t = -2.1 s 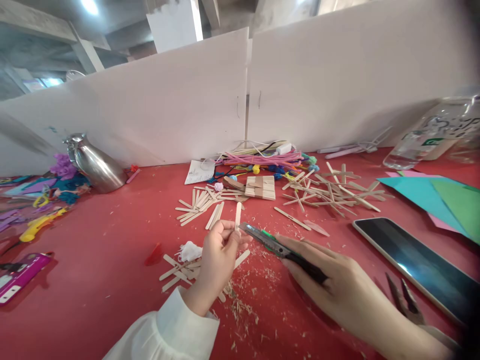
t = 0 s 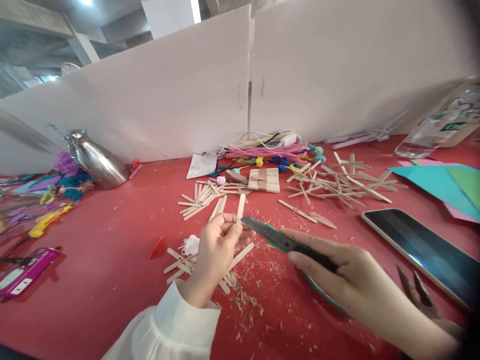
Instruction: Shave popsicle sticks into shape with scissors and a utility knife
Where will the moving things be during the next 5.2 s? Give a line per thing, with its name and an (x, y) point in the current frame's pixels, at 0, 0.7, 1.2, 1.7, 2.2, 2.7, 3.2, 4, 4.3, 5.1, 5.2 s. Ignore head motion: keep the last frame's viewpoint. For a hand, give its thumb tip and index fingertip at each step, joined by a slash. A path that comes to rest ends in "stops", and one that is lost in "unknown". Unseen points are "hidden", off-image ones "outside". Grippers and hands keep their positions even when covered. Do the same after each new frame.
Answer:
left hand: (246, 222)/(240, 224) (244, 223)/(241, 224) (245, 223)/(239, 222) (245, 223)/(241, 222) (246, 223)/(241, 224) (245, 221)/(240, 222) (249, 222)/(242, 223) (248, 220)/(247, 223) (247, 221)/(248, 226) (245, 225)/(248, 230) (244, 223)/(248, 233)
right hand: (292, 256)/(275, 237) (295, 255)/(279, 237) (289, 246)/(276, 231) (293, 250)/(277, 235) (292, 256)/(274, 237) (288, 245)/(273, 234) (298, 258)/(277, 236) (294, 255)/(280, 234) (295, 255)/(284, 234) (288, 249)/(281, 234) (288, 256)/(280, 237)

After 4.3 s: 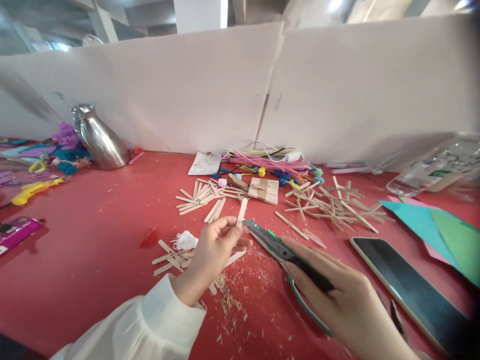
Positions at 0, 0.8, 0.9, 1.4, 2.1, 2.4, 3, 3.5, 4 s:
green and black utility knife: (287, 254) (279, 252) (280, 253) (277, 252) (313, 226) (302, 228) (296, 230) (298, 229) (286, 252)
wide wooden popsicle stick: (241, 214) (240, 215) (240, 216) (242, 216) (240, 216) (246, 223) (250, 224) (263, 245) (271, 270)
narrow wooden popsicle stick: (292, 225) (292, 225) (292, 225) (292, 225) (292, 225) (288, 224) (257, 262) stops
left hand: (246, 225)/(245, 230) (243, 228)/(245, 234) (242, 226)/(245, 237) (241, 223)/(243, 232) (238, 218)/(233, 235) (243, 224)/(236, 241) (247, 225)/(242, 244) (258, 244)/(251, 263) (271, 270)/(268, 286)
right hand: (288, 264)/(279, 243) (282, 257)/(275, 243) (281, 264)/(274, 245) (281, 258)/(272, 246) (309, 236)/(312, 233) (295, 232)/(297, 227) (286, 243)/(288, 245) (289, 243)/(291, 244) (277, 266)/(280, 262)

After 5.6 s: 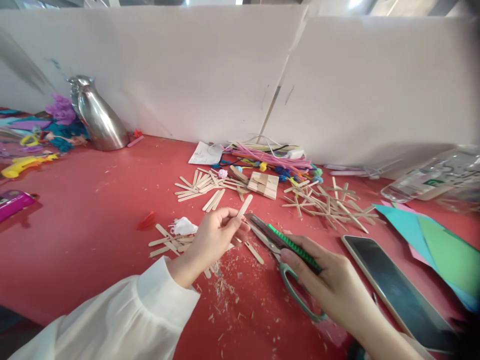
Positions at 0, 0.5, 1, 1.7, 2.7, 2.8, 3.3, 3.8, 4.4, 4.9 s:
green and black utility knife: (285, 243) (278, 245) (278, 250) (278, 249) (278, 246) (286, 243) (279, 246) (275, 246) (281, 249) (305, 238)
right hand: (281, 254)/(277, 246) (279, 249)/(281, 272) (280, 260)/(272, 245) (280, 245)/(282, 276) (285, 260)/(279, 240) (285, 257)/(282, 241) (285, 256)/(281, 239) (285, 253)/(280, 238) (288, 257)/(281, 241) (295, 251)/(292, 235)

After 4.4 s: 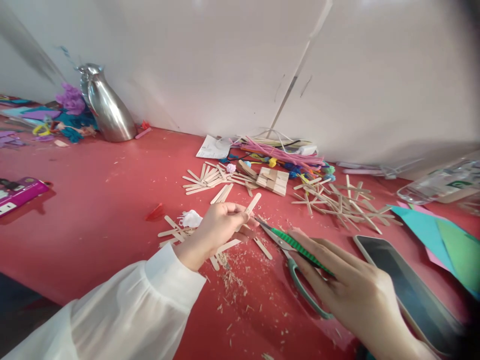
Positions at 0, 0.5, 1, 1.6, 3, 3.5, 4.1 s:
green and black utility knife: (293, 245) (318, 235) (299, 241) (301, 240) (295, 231) (296, 235) (298, 234)
wide wooden popsicle stick: (253, 204) (256, 208) (261, 205) (262, 203) (262, 208) (264, 209) (267, 212)
left hand: (249, 214)/(253, 221) (254, 215)/(254, 225) (258, 213)/(257, 222) (258, 210)/(257, 221) (256, 214)/(249, 220) (254, 218)/(250, 225) (257, 219)/(256, 225)
right hand: (300, 253)/(292, 237) (307, 248)/(303, 232) (298, 253)/(292, 239) (300, 252)/(295, 240) (296, 247)/(288, 229) (298, 250)/(288, 234) (300, 246)/(291, 244)

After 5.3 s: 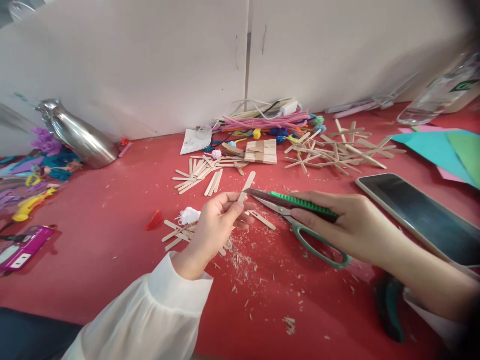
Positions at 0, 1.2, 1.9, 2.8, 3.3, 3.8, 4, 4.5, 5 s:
green and black utility knife: (291, 203) (289, 208) (289, 208) (294, 204) (292, 206) (312, 186) (310, 187) (311, 187) (298, 205)
wide wooden popsicle stick: (247, 187) (244, 187) (245, 188) (247, 188) (253, 192) (278, 207) (290, 211) (279, 208) (249, 190)
left hand: (249, 199)/(250, 203) (245, 200)/(245, 204) (244, 204)/(244, 205) (248, 200)/(248, 204) (247, 207)/(249, 206) (270, 221)/(266, 224) (279, 228)/(275, 234) (280, 225)/(271, 230) (255, 203)/(251, 205)
right hand: (293, 214)/(288, 211) (292, 220)/(291, 222) (298, 218)/(289, 205) (293, 215)/(285, 201) (293, 218)/(282, 208) (286, 210)/(304, 213) (278, 218)/(296, 217) (287, 218)/(296, 215) (287, 221)/(289, 222)

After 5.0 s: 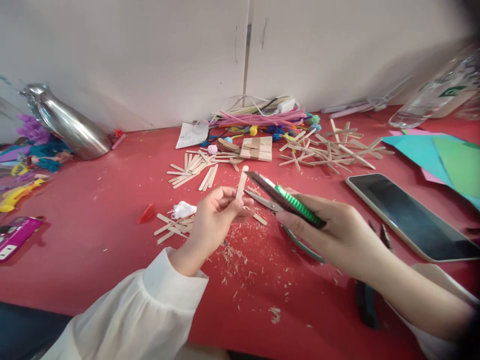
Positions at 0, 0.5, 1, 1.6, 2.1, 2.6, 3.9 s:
green and black utility knife: (288, 201) (275, 214) stops
left hand: (247, 198)/(243, 200) (238, 194)/(231, 200) (237, 199)/(235, 205) (241, 194)/(236, 202) (240, 194)/(236, 201) stops
right hand: (277, 216)/(279, 217) (274, 226)/(263, 210) (273, 228)/(267, 223) (271, 222)/(270, 229) (274, 223)/(270, 226) (278, 223)/(265, 204) (270, 222)/(272, 237)

